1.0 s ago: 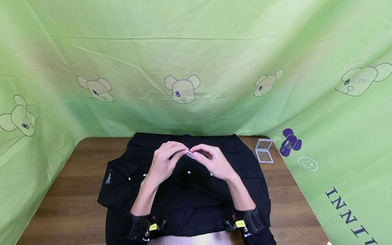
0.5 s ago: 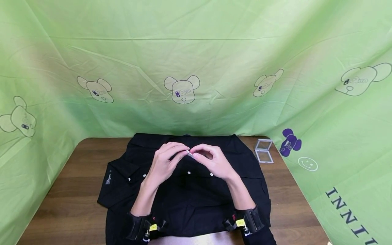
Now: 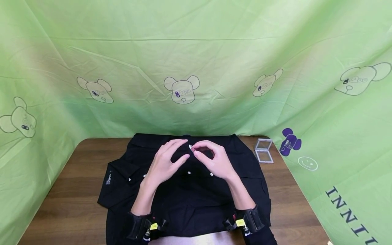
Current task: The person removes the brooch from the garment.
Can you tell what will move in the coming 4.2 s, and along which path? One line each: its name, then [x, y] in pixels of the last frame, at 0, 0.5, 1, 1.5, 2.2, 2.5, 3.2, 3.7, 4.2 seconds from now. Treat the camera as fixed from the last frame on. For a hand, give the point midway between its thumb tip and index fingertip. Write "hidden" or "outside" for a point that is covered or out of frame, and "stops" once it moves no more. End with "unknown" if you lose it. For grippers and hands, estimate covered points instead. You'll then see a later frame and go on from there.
round red and white brooch: [192, 149] [201, 151] [213, 158] [226, 162] [244, 161] [251, 160] [265, 155] [265, 155] hidden
left hand: [191, 150] [195, 154] [202, 160] [213, 165] [231, 169] [234, 171] unknown
right hand: [198, 152] [205, 154] [216, 161] [229, 165] [247, 164] [254, 162] [269, 156] [269, 155] unknown

